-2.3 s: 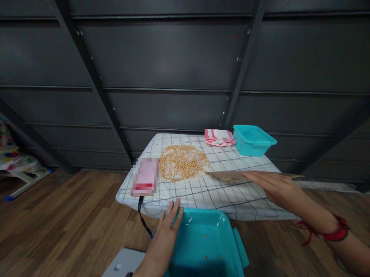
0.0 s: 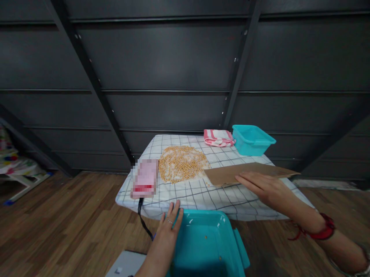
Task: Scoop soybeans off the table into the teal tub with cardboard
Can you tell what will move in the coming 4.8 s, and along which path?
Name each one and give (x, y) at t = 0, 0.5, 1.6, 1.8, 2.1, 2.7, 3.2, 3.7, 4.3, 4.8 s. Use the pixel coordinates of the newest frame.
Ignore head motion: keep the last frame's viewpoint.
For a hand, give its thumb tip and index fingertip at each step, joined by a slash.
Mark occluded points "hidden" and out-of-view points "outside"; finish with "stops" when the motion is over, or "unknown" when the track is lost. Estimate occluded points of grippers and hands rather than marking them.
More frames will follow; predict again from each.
brown cardboard sheet: (247, 173) (248, 181) (246, 193) (246, 194) (248, 190) (257, 197) (249, 186) (246, 182) (246, 194) (247, 195)
right hand: (257, 183)/(235, 179) (259, 192)/(239, 187) (270, 208)/(245, 199) (271, 207)/(246, 197) (269, 204)/(246, 195) (283, 210)/(261, 202) (268, 194)/(244, 190) (266, 187)/(242, 185) (272, 203)/(247, 198) (270, 206)/(245, 199)

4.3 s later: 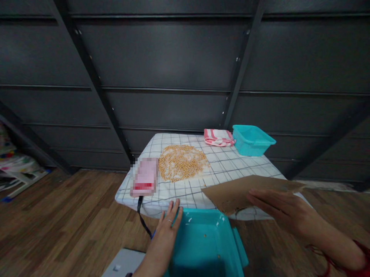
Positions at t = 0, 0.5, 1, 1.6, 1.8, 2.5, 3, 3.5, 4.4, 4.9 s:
brown cardboard sheet: (247, 193) (248, 194) (250, 197) (244, 231) (245, 206) (241, 177) (234, 170) (232, 176) (236, 178) (237, 188)
right hand: (273, 203)/(248, 197) (271, 205)/(246, 198) (274, 210)/(249, 203) (292, 256)/(253, 247) (285, 222)/(254, 213) (254, 181)/(234, 179) (242, 175)/(225, 171) (244, 182)/(225, 179) (251, 184)/(230, 182) (254, 197)/(237, 194)

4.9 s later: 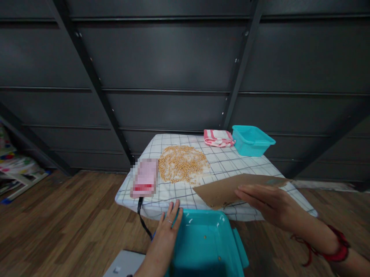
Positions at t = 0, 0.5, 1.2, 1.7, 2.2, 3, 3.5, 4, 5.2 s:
brown cardboard sheet: (237, 189) (235, 184) (236, 186) (244, 199) (247, 197) (240, 188) (237, 184) (240, 190) (247, 199)
right hand: (254, 198)/(237, 195) (248, 190)/(230, 188) (250, 193)/(231, 190) (271, 213)/(243, 205) (272, 208)/(245, 200) (256, 196)/(237, 193) (250, 190)/(232, 188) (259, 197)/(238, 193) (273, 208)/(249, 201)

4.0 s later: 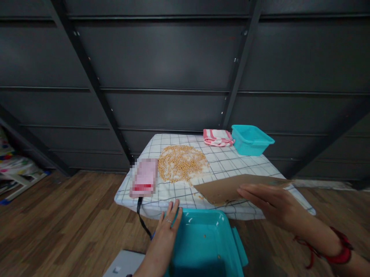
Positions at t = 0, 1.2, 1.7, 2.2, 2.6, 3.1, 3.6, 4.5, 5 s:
brown cardboard sheet: (239, 189) (246, 197) (259, 207) (253, 199) (245, 207) (246, 210) (232, 181) (237, 194) (239, 197)
right hand: (258, 196)/(237, 192) (272, 206)/(248, 200) (295, 220)/(261, 210) (282, 211)/(254, 203) (281, 222)/(250, 217) (284, 222)/(253, 216) (245, 185)/(226, 183) (261, 204)/(237, 202) (265, 205)/(242, 202)

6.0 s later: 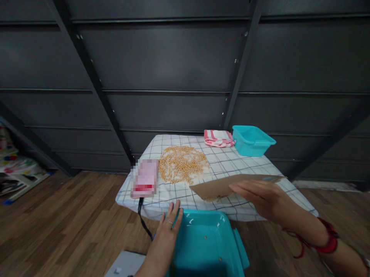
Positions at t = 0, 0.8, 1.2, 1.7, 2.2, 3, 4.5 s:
brown cardboard sheet: (234, 186) (233, 192) (240, 181) (240, 179) (241, 181) stops
right hand: (249, 191)/(230, 190) (251, 202)/(229, 198) (253, 187)/(232, 183) (252, 181)/(232, 178) (255, 185)/(234, 182) (248, 191)/(232, 187) (250, 194)/(230, 192)

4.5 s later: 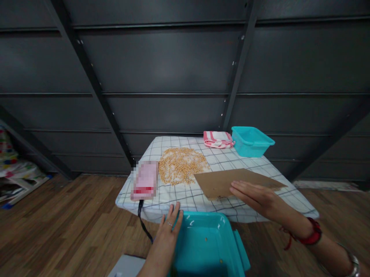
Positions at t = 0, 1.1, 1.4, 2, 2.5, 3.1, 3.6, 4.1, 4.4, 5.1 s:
brown cardboard sheet: (237, 183) (235, 190) (236, 188) (236, 194) (239, 196) (239, 201) (238, 195) (242, 199) (240, 205) (237, 205)
right hand: (249, 195)/(229, 192) (247, 206)/(227, 202) (247, 203)/(228, 198) (252, 209)/(233, 203) (258, 213)/(237, 206) (261, 218)/(237, 210) (256, 211)/(236, 204) (263, 215)/(242, 208) (262, 222)/(239, 214) (259, 221)/(236, 214)

